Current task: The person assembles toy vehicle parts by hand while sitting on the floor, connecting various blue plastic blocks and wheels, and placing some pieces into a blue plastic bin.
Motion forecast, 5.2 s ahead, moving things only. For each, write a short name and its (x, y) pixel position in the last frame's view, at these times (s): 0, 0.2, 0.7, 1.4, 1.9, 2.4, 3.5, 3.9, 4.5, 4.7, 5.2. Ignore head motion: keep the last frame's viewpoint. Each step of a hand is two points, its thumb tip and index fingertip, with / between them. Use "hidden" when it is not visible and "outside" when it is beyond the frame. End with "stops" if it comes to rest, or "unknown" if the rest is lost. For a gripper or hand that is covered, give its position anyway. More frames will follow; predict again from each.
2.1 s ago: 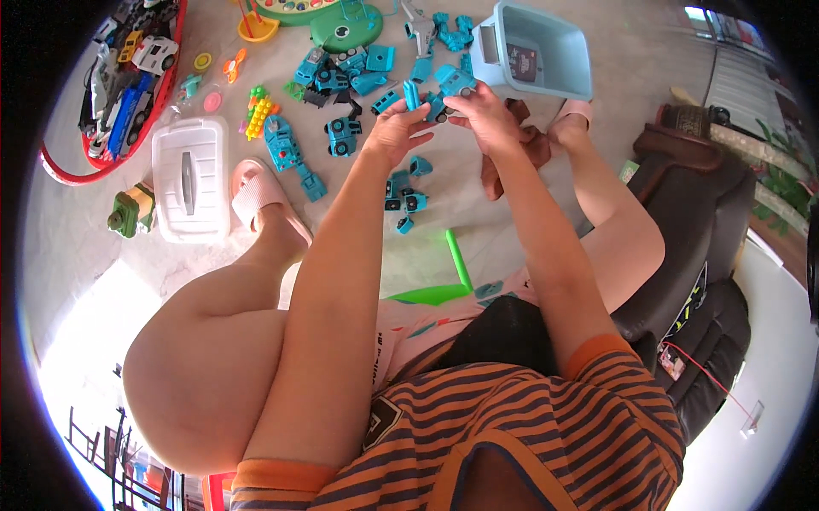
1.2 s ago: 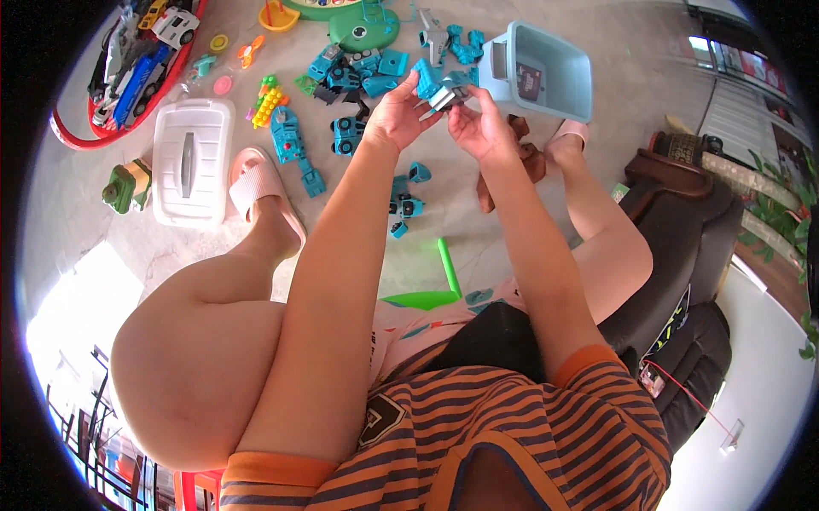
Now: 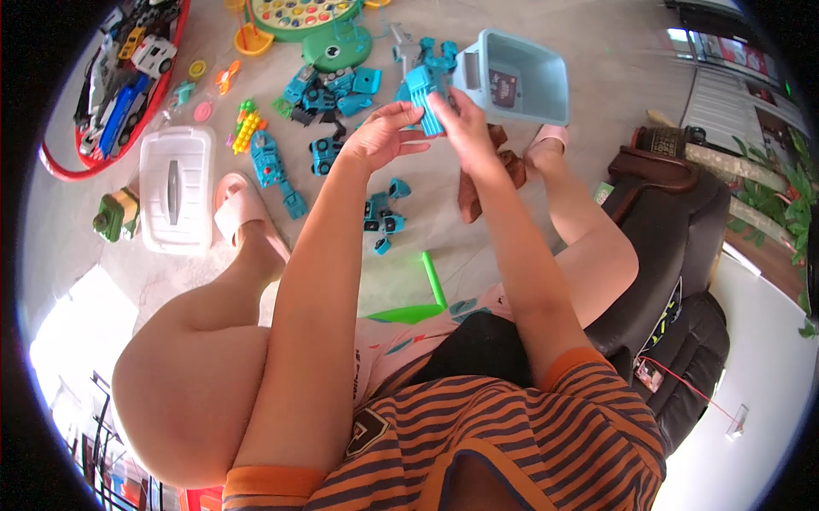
blue toy truck: (424, 95) (474, 84) (494, 88) hidden hidden hidden hidden hidden hidden hidden hidden
blue robot limb piece: (405, 91) (405, 91) (405, 91) (405, 91) (413, 98) (406, 108) (416, 135) (391, 105) stops
blue robot hip and legs piece: (438, 55) (438, 55) (438, 55) (438, 55) (438, 55) (438, 55) (438, 55) (438, 55) (388, 114) (377, 134) (383, 157)
left hand: (416, 108)/(425, 110) (438, 103)/(446, 99) (389, 168)/(384, 169) (371, 168)/(372, 168) (375, 157)/(373, 159) (391, 114)/(396, 117) (380, 156)/(377, 156) (375, 158)/(373, 161) (354, 127)/(363, 140) (370, 144)/(368, 147) (382, 163)/(378, 161)
right hand: (428, 99)/(434, 87) (481, 87)/(477, 81) (494, 75)/(496, 81) (470, 61)/(478, 47) (401, 106)/(413, 94) (414, 108)/(403, 108) (411, 148)/(417, 134) (426, 80)/(449, 57) (407, 141)/(406, 121) (398, 159)/(377, 139) (321, 81)/(306, 70)

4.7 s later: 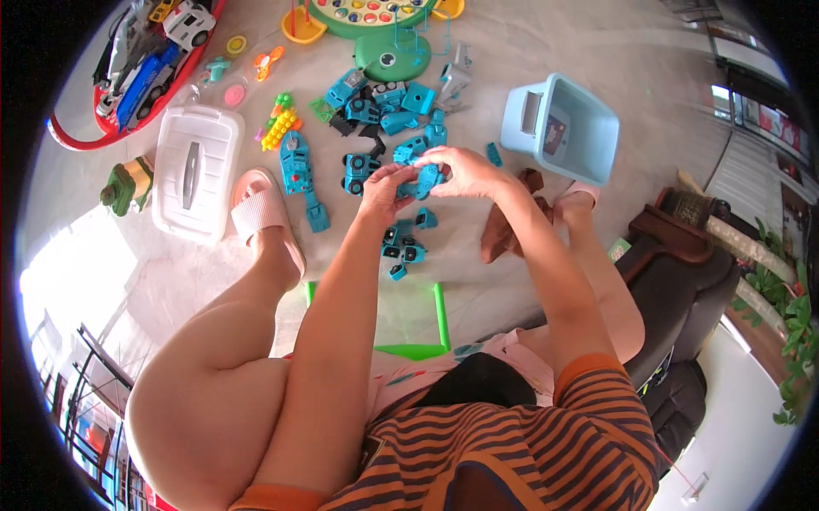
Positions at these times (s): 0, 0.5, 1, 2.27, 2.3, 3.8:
blue robot hip and legs piece: (420, 169) (421, 192) (405, 179) (443, 180) (443, 181) (424, 218)
left hand: (406, 167)/(402, 168) (414, 189)/(410, 186) (400, 185)/(406, 193) (436, 187)/(436, 180) (437, 188)/(438, 181) (425, 228)/(421, 219)
right hand: (433, 191)/(415, 166) (367, 87)/(352, 71) (445, 88)/(461, 65) (462, 165)/(452, 171) (466, 164)/(455, 171) (413, 179)/(419, 162)

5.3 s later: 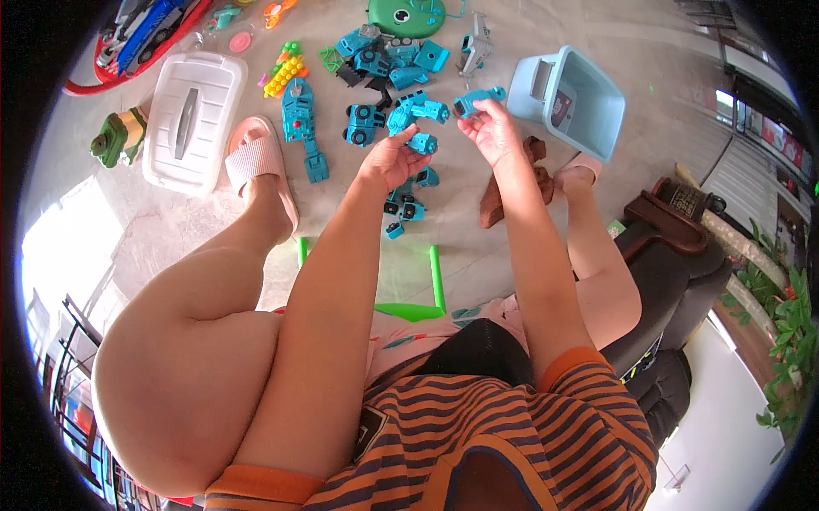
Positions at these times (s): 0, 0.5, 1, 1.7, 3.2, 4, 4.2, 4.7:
blue robot limb piece: (477, 102) (470, 108) (474, 104) (479, 106) (472, 142) (510, 140) (553, 163) (574, 142)
blue robot hip and legs piece: (412, 120) (406, 116) (412, 111) (413, 106) (421, 132) (460, 131) (499, 139) (518, 110)
left hand: (413, 128)/(416, 131) (415, 121)/(418, 125) (425, 120)/(422, 119) (429, 116)/(422, 113) (429, 147)/(428, 146) (472, 147)/(462, 140) (511, 161)/(498, 151) (541, 102)/(520, 56)
right hand: (477, 102)/(473, 100) (458, 109)/(475, 105) (459, 114)/(478, 92) (466, 113)/(479, 101) (459, 156)/(474, 132) (499, 157)/(510, 127) (533, 179)/(547, 146) (532, 170)/(554, 110)

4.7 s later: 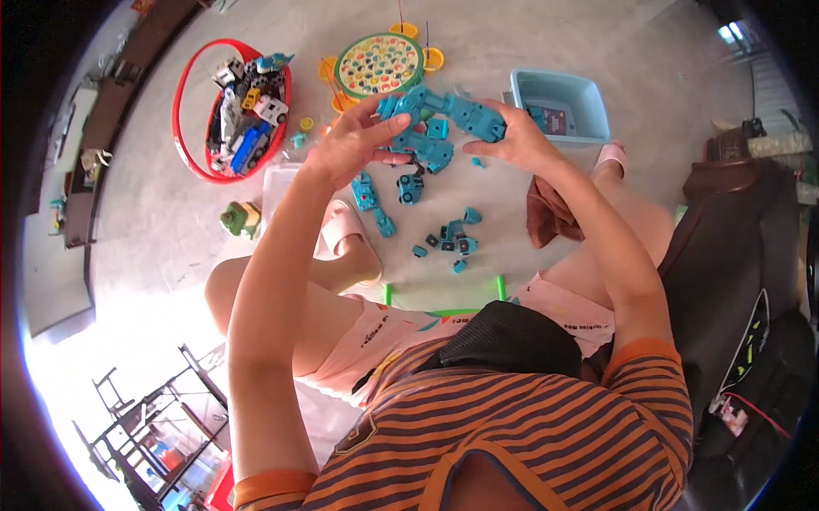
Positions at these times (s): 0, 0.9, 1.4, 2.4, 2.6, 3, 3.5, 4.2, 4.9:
blue robot limb piece: (480, 120) (477, 110) (454, 86) (400, 37) (454, 47) (474, 64) (455, 79) (472, 59) (461, 72)
blue robot hip and legs piece: (412, 121) (405, 112) (320, 87) (330, 86) (376, 89) (392, 93) (384, 104) (391, 87) (448, 140)
blue block with square socket: hidden hidden hidden (438, 138) (470, 119) (469, 112) (452, 119) (464, 105) (503, 91)
left hand: (401, 110)/(407, 98) (395, 100)/(402, 101) (310, 65)/(326, 60) (317, 79)/(330, 77) (362, 81)/(374, 80) (387, 86)/(395, 89) (384, 88)/(386, 94) (389, 75)/(391, 80) (416, 87)/(454, 105)
right hand: (464, 152)/(465, 112) (469, 127)/(473, 93) (436, 137)/(436, 109) (447, 165)/(439, 132) (478, 136)/(484, 100) (476, 128)/(474, 93) (467, 132)/(451, 102) (458, 124)/(458, 79) (506, 71)/(492, 95)

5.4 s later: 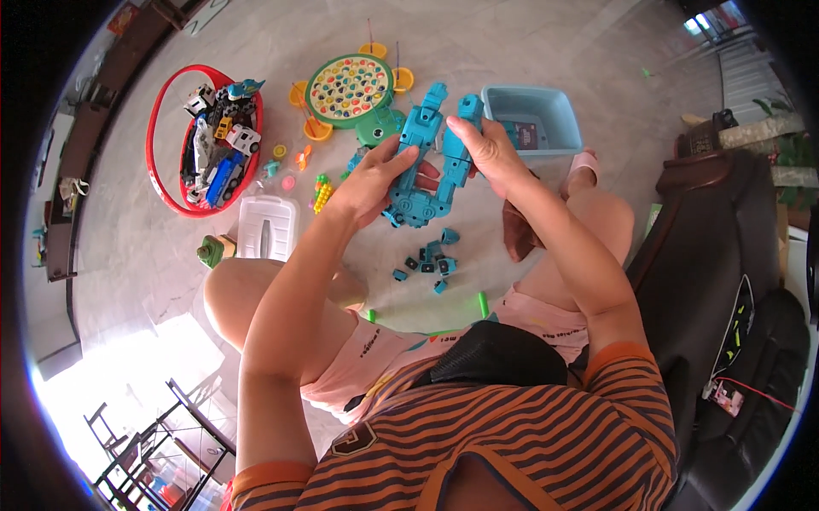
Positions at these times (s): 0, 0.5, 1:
blue robot limb piece: (425, 118) (407, 131) (401, 90)
blue robot hip and legs piece: (420, 195) (418, 175) (408, 136)
blue block with square socket: (465, 124) (475, 115) (480, 93)
left hand: (414, 147)/(424, 146) (417, 140)/(421, 140) (404, 108)/(389, 106)
right hand: (450, 118)/(451, 141) (470, 109)/(457, 119) (471, 88)/(451, 83)

